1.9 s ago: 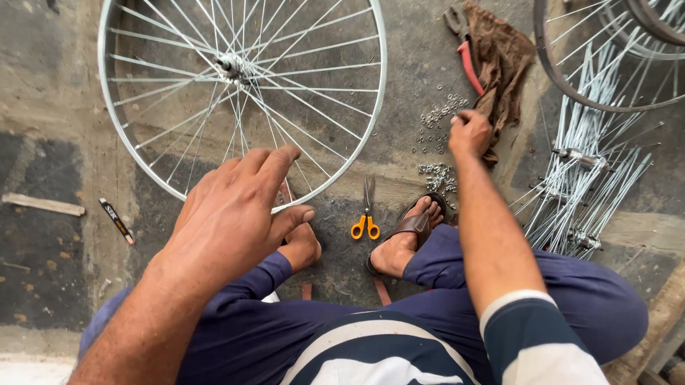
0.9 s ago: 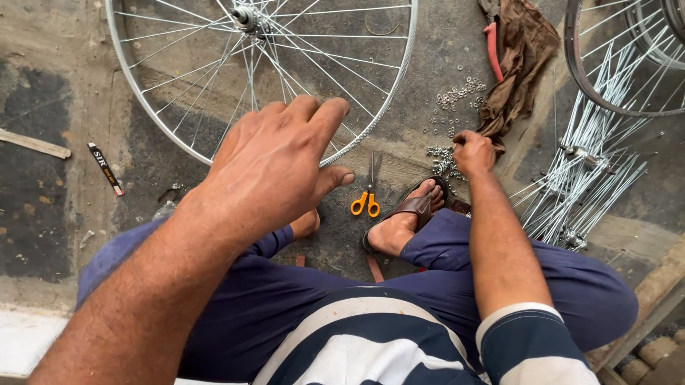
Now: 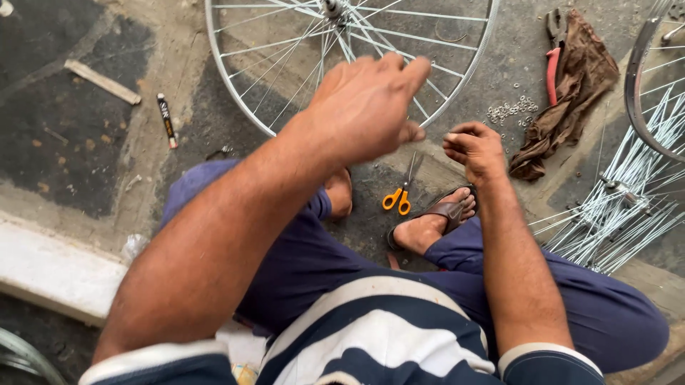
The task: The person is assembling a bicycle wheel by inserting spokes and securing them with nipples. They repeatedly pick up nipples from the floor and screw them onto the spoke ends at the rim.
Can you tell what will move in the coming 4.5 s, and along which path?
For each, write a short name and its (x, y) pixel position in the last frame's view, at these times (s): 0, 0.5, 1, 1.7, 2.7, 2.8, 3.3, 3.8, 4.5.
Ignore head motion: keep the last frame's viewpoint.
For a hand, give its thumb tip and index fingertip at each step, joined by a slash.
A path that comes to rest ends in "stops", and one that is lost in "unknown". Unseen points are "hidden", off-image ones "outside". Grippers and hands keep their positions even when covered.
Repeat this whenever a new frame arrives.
silver spoked bicycle wheel: (345, 15) (345, 15) (348, 23) (333, 26) (337, 24) (338, 25) (336, 31) (339, 41) (342, 41)
small metal spoke nipple: hidden (435, 163) (409, 177) (402, 150) hidden hidden hidden hidden hidden
left hand: (420, 139)/(412, 80) (376, 127)/(359, 108) (377, 143)/(365, 134) (400, 134)/(395, 130) (401, 132)/(398, 130) (401, 132)/(399, 130) (399, 130)/(397, 123) (404, 138)/(399, 130) (408, 137)/(402, 129)
right hand: (453, 135)/(456, 132) (441, 168)/(444, 158) (412, 179)/(410, 169) (406, 150)/(417, 147) (405, 149)/(416, 145) (405, 148)/(416, 144) (409, 152)/(413, 150) (409, 157)/(415, 148) (413, 152)/(417, 143)

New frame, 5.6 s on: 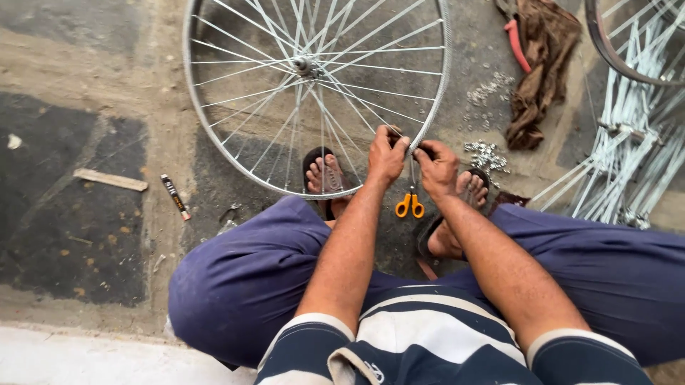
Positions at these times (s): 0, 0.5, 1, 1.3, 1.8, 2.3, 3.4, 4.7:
left hand: (406, 138)/(398, 131) (400, 138)/(394, 133) (398, 136)/(392, 132) (397, 133)/(392, 131) (396, 132)/(392, 130) stops

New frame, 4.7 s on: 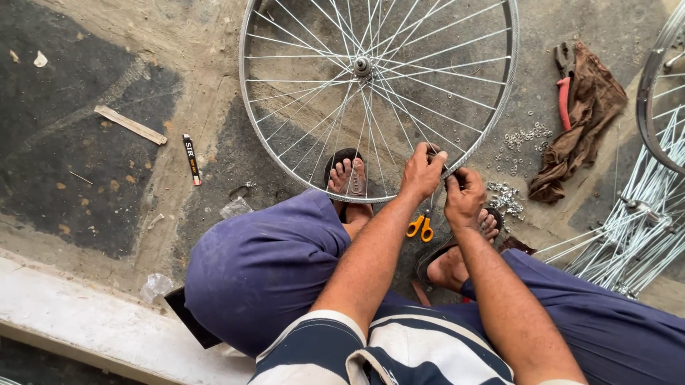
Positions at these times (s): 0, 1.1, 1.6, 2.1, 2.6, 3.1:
silver spoked bicycle wheel: (372, 68) (374, 64) (377, 74) (383, 84) (571, 73) outside
left hand: (442, 155)/(436, 152) (438, 147)/(435, 149) (438, 149)/(427, 150) (376, 126)/(339, 124) (493, 124)/(482, 98) (489, 137)/(488, 122)
right hand: (450, 176)/(454, 174) (450, 177)/(456, 169) (473, 168)/(475, 161) (433, 142)/(434, 132) (616, 126)/(621, 111) outside

